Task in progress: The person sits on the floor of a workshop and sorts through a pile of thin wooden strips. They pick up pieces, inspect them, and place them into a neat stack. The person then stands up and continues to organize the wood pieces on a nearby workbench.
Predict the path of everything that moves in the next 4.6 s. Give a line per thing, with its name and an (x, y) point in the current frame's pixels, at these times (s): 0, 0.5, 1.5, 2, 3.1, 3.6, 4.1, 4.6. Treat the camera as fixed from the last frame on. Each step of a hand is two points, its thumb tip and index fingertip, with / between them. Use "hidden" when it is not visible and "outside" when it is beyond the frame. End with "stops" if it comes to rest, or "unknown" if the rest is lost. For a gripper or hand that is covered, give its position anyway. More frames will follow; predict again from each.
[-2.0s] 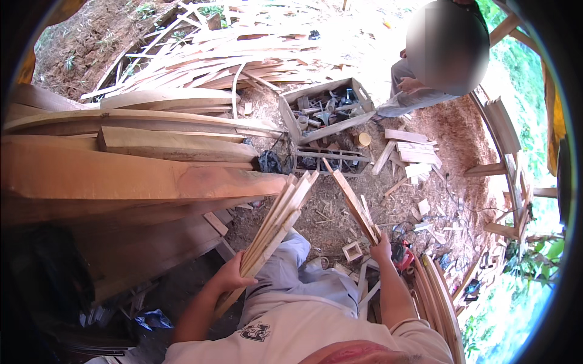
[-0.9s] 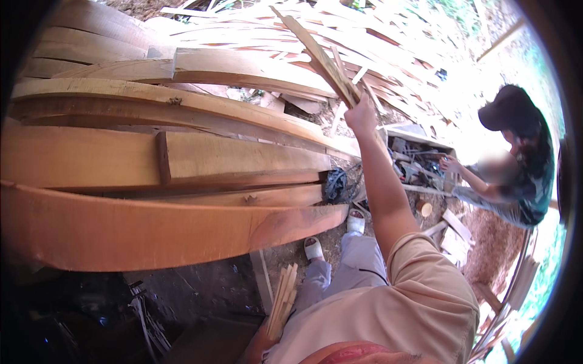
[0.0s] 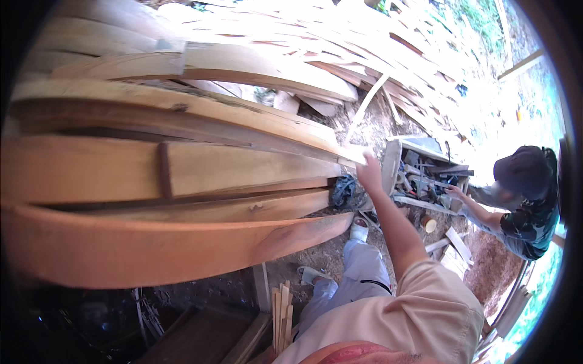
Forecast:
bundle of thin wooden strips: (282, 318) (259, 312) (261, 321) (211, 324) (149, 295) (140, 295) (138, 285) (121, 275)
blue-bladed hand saw: hidden hidden hidden (135, 203) (130, 200) (133, 199) (121, 207) (121, 207)
left hand: (281, 326)/(269, 313) (274, 336)/(264, 326) (275, 331)/(279, 328) (216, 329)/(221, 326) (152, 299)/(155, 299) (140, 299)/(144, 300) (140, 291)/(143, 291) (128, 286)/(123, 286)
right hand: (358, 164)/(365, 154) (365, 229)/(371, 225) (296, 244)/(302, 243) (190, 232)/(191, 231) (128, 203)/(130, 198) (134, 199)/(136, 192) (123, 207)/(120, 200) (120, 199)/(119, 195)

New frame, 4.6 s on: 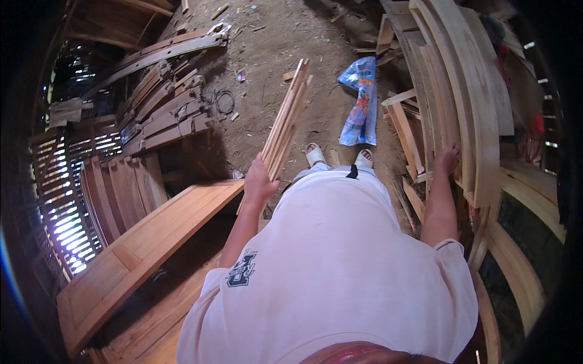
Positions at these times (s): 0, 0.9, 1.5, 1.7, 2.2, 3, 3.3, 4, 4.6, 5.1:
bundle of thin wooden strips: (281, 132) (290, 142) (302, 157) (305, 158) (317, 144) (269, 147) (279, 141) (297, 124) (287, 138) (305, 129)
pale flat wooden strip: (435, 105) (436, 106) (307, 137) (302, 148) (310, 154) (271, 144) (278, 148) (290, 142) (279, 154) (286, 140)
left hand: (277, 181)/(259, 154) (279, 177)/(268, 147) (298, 171)/(303, 133) (299, 173)/(302, 136) (296, 177)/(289, 152) (263, 181)/(246, 167) (274, 177)/(258, 161) (285, 165)/(273, 145) (278, 176)/(266, 161) (289, 162)/(280, 144)
right hand: (448, 148)/(453, 143) (436, 150)/(445, 145) (364, 149)/(363, 141) (360, 157)/(357, 147) (367, 156)/(372, 146) (440, 184)/(441, 193) (439, 185)/(442, 195) (439, 185)/(440, 193) (439, 185)/(442, 195) (345, 143)/(343, 133)

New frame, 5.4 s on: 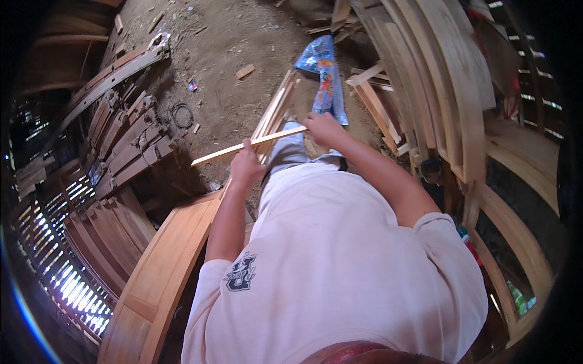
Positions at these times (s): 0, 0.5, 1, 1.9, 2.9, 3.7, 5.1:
bundle of thin wooden strips: (271, 123) (252, 136) (249, 178) (257, 105) (275, 128) (241, 143) (200, 106)
pale flat wooden strip: (249, 144) (329, 70) (360, 81) (291, 93) (273, 139) (243, 153) (202, 99)
blue-bladed hand saw: (435, 187) (435, 187) (435, 187) (435, 187) (435, 187) (438, 201) (308, 53)
left hand: (263, 163)/(250, 143) (245, 166)/(234, 132) (257, 205)/(231, 189) (245, 129)/(245, 88) (258, 160)/(249, 140) (240, 178)/(224, 167) (203, 125)/(188, 118)
right hand: (312, 131)/(311, 128) (366, 98)/(371, 91) (375, 85)/(378, 86) (328, 126)/(328, 117) (362, 143)/(363, 141) (422, 153)/(422, 159) (326, 54)/(327, 55)

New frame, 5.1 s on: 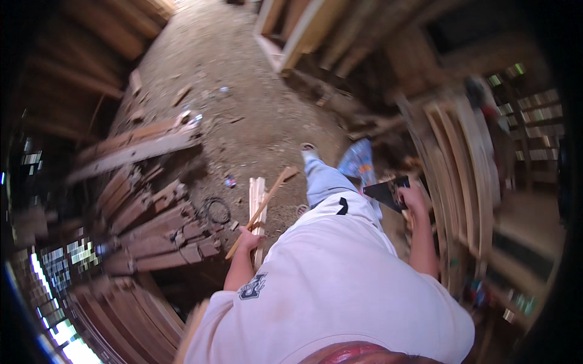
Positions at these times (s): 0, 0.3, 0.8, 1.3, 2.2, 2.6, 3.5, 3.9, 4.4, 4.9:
bundle of thin wooden strips: (257, 218) (236, 210) (218, 192) (169, 166) (164, 113) (171, 115) (167, 120) (165, 127) (165, 116) (163, 116)
pale flat wooden strip: (258, 211) (235, 202) (217, 186) (165, 158) (150, 124) (145, 115) (165, 82) (188, 98) (178, 102) (178, 102)
blue-bladed hand saw: (387, 192) (342, 113) (257, 72) (185, 82) (208, 111) (194, 109) stops
left hand: (264, 239)/(243, 230) (250, 225)/(226, 225) (231, 195)/(214, 205) (175, 162)/(166, 183) (161, 106)/(162, 115) (165, 107)/(165, 122) (162, 118)/(167, 120) (159, 126)/(165, 125) (166, 108)/(164, 118) (161, 113)/(157, 124)
right hand: (397, 190)/(396, 189) (346, 124)/(349, 124) (261, 74)/(268, 74) (189, 83)/(192, 81) (223, 112)/(222, 113) (152, 107)/(155, 106) (161, 75)/(161, 76) (180, 96)/(183, 97) (157, 115)/(164, 113) (156, 115)/(157, 116)

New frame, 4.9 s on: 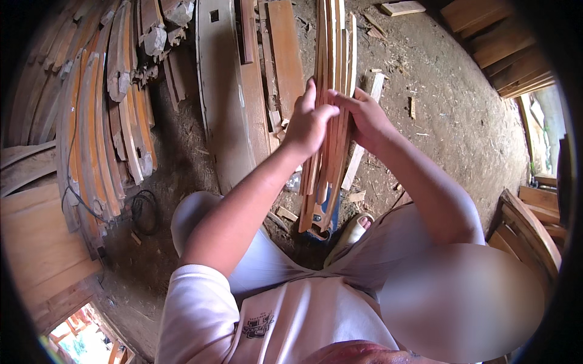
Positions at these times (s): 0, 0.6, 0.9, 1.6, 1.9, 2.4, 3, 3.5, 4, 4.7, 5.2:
bundle of thin wooden strips: (328, 114) (324, 125) (324, 125) (325, 106) (324, 107) (322, 110) (330, 117) (349, 114) (344, 105) (331, 113) (331, 113)
pale flat wooden strip: (363, 132) (363, 132) (363, 132) (363, 132) (363, 132) (363, 132) (363, 132) (363, 132) (363, 132) (403, 170) (396, 174)
long thin wooden strip: hidden (349, 146) (351, 146) (351, 121) (353, 117) (357, 136) (393, 129) (410, 133) (421, 138) (405, 125) (353, 95)
short flat wooden strip: hidden hidden hidden hidden hidden (351, 105) (387, 111) (413, 113) (427, 116) (412, 105) (416, 101)
left hand: (336, 111)/(307, 85) (344, 116)/(332, 89) (336, 117)/(331, 95) (341, 120)/(325, 86) (341, 116)/(326, 86) (340, 113)/(325, 89) (346, 123)/(336, 102) (361, 134)/(352, 113) (341, 138)/(341, 117) (390, 188)/(389, 171) (384, 191)/(382, 180)
right hand: (334, 92)/(331, 93) (346, 82)/(330, 90) (348, 85)/(331, 92) (350, 85)/(336, 84) (352, 83)/(338, 83) (359, 93)/(354, 93) (375, 78)/(382, 94) (410, 105)/(407, 104) (424, 106)/(418, 105) (409, 96)/(404, 95) (414, 91)/(409, 91)

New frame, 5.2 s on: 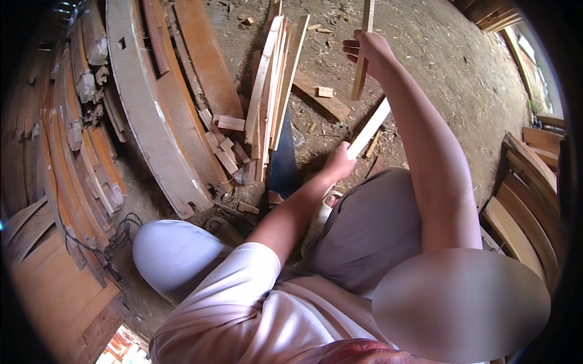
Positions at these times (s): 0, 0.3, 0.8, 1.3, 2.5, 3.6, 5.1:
pale flat wooden strip: (363, 138) (343, 129) (258, 81) (105, 118) outside outside hidden
short flat wooden strip: (363, 47) (382, 56) (363, 64) (442, 241) (137, 334) outside outside
left hand: (355, 160)/(350, 147) (337, 151)/(334, 139) (252, 108)/(255, 103) (87, 200)/(89, 187) outside/(270, 361) outside outside
right hand: (357, 36)/(352, 38) (375, 41)/(375, 44) (367, 46)/(363, 48) (436, 263)/(438, 260) (136, 330)/(132, 323) outside outside

